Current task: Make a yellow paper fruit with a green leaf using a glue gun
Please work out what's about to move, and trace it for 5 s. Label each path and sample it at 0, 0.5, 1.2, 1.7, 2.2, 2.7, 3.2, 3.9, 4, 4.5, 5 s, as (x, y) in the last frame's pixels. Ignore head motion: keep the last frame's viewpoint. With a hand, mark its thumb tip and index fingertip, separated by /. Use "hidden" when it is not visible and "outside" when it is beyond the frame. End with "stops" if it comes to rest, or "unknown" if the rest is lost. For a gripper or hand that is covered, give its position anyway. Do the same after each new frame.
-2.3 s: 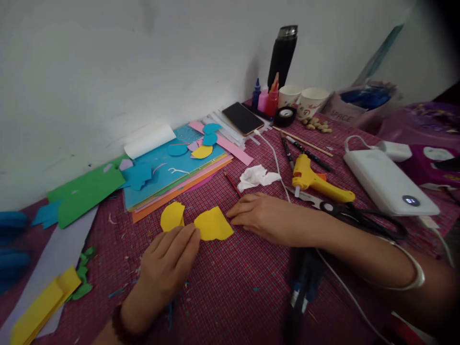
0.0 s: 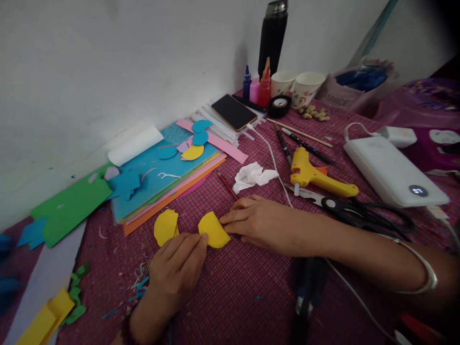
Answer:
folded yellow paper cutout: hidden hidden hidden hidden hidden hidden hidden hidden (172, 226) (170, 222) (123, 224)
left hand: (201, 245)/(208, 239) (202, 249)/(209, 241) (202, 249)/(209, 240) (203, 251)/(210, 241) (204, 247)/(212, 237) (204, 248)/(212, 238) (206, 248)/(212, 239) (185, 230)/(184, 224) (181, 226)/(174, 218) (170, 218)/(165, 226) (122, 226)/(121, 232)
right hand: (237, 237)/(228, 239) (239, 237)/(227, 238) (238, 238)/(226, 238) (238, 238)/(226, 238) (239, 237)/(227, 237) (238, 238)/(224, 237) (236, 234)/(224, 236) (230, 235)/(218, 236) (230, 237)/(218, 237) (231, 237)/(215, 236) (230, 233)/(213, 230)

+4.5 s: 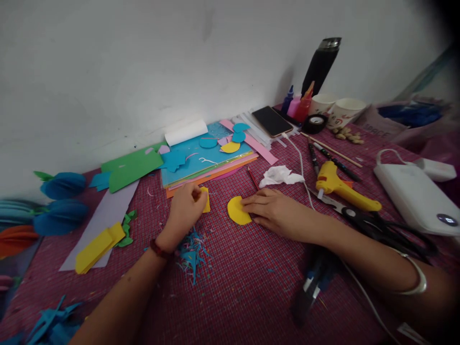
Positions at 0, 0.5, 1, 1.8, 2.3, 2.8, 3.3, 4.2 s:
yellow hot glue gun: (338, 185) (338, 185) (338, 185) (332, 181) (297, 187) (269, 195) (264, 196) (275, 198)
folded yellow paper cutout: (204, 196) (178, 183) (249, 234) (221, 200) hidden hidden hidden hidden
left hand: (205, 192)/(200, 197) (178, 184)/(176, 188) (251, 272)/(265, 262) (224, 224)/(232, 219) (242, 250)/(247, 249) (243, 250)/(248, 248) (249, 251)/(250, 247) (241, 251)/(249, 250)
right hand: (253, 218)/(240, 215) (254, 214)/(239, 209) (255, 226)/(255, 235) (335, 192)/(336, 180) (294, 202)/(287, 205) (269, 205)/(275, 210) (263, 206)/(268, 209) (275, 209)/(273, 208)

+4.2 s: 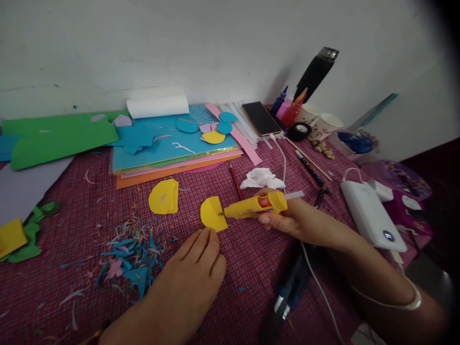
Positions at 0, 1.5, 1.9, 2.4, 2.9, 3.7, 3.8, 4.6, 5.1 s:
yellow hot glue gun: (260, 205) (261, 198) (260, 201) (267, 213) (318, 178) (319, 195) stops
folded yellow paper cutout: hidden hidden hidden hidden hidden (204, 214) (206, 209) (208, 210) (213, 211)
left hand: (210, 265)/(219, 262) (209, 267)/(219, 262) (209, 266)/(218, 262) (206, 267)/(218, 263) (205, 263)/(213, 264) (195, 234)/(208, 236) (197, 226)/(211, 229) (198, 226)/(209, 227) (200, 228)/(212, 230)
right hand: (258, 218)/(254, 215) (257, 209)/(262, 215) (257, 213)/(251, 210) (267, 227)/(260, 226) (309, 191)/(308, 162) (274, 217)/(259, 214) (245, 224)/(237, 228) (236, 225)/(225, 224) (236, 226)/(225, 224)

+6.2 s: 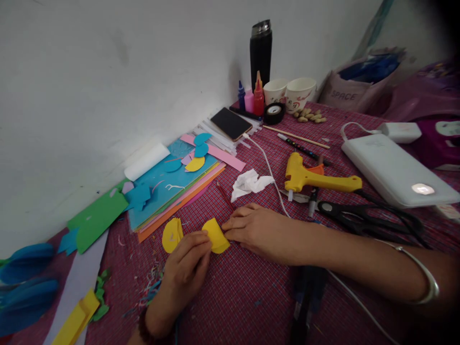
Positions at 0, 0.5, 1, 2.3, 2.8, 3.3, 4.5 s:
left hand: (206, 248)/(213, 247) (208, 247)/(215, 247) (211, 250)/(218, 250) (223, 257)/(223, 254) (226, 258)/(221, 258) (189, 242)/(202, 237) (181, 264)/(180, 263)
right hand: (238, 244)/(227, 243) (238, 242)/(228, 243) (238, 243)/(228, 243) (240, 243)/(227, 251) (232, 233)/(216, 232) (230, 232)/(234, 238) (231, 234)/(231, 239)

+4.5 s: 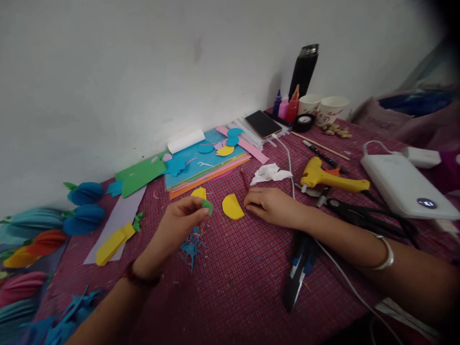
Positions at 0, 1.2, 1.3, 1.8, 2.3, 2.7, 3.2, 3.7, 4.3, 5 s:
yellow hot glue gun: (324, 177) (324, 177) (324, 177) (318, 176) (270, 175) (262, 185) (261, 186) (260, 185) (260, 185) (294, 160)
small green paper leaf: (207, 207) (220, 181) (220, 179) (217, 186) (221, 182) (223, 185) (224, 188) (227, 194) (228, 197) (232, 190)
left hand: (211, 210)/(209, 211) (220, 184)/(219, 187) (218, 182)/(217, 186) (224, 188)/(218, 191) (219, 184)/(220, 187) (224, 187)/(220, 189) (226, 188)/(227, 183) (228, 193)/(225, 195) (225, 195)/(225, 199) (231, 189)/(227, 186)
right hand: (248, 206)/(246, 211) (313, 164)/(306, 167) (331, 166)/(322, 163) (334, 185)/(322, 172) (271, 179)/(269, 196) (260, 185)/(264, 207) (258, 187)/(264, 205) (257, 186)/(264, 205) (256, 186)/(265, 204) (284, 171)/(289, 161)

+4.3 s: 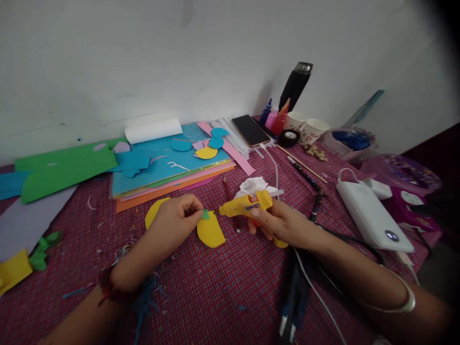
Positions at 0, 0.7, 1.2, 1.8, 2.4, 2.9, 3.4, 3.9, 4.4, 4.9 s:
yellow hot glue gun: (250, 206) (288, 178) (292, 190) (251, 201) (251, 201) (250, 202) (250, 203) (252, 203) (288, 176) (284, 180)
small green paper leaf: (206, 215) (212, 207) (206, 201) (202, 227) (202, 227) (202, 227) (203, 226) (203, 225) (212, 211) (212, 207)
left hand: (202, 212)/(201, 217) (211, 206)/(206, 200) (209, 194)/(203, 200) (207, 221)/(201, 225) (209, 219)/(202, 225) (207, 218)/(203, 224) (207, 219)/(203, 224) (205, 217)/(203, 223) (215, 206)/(212, 207) (215, 204)/(209, 202)
right hand: (248, 210)/(253, 230) (275, 189)/(280, 178) (281, 199)/(274, 209) (245, 208)/(249, 227) (245, 208)/(251, 227) (245, 210)/(251, 228) (244, 211)/(252, 228) (245, 212)/(256, 229) (281, 179)/(276, 200) (276, 184)/(272, 204)

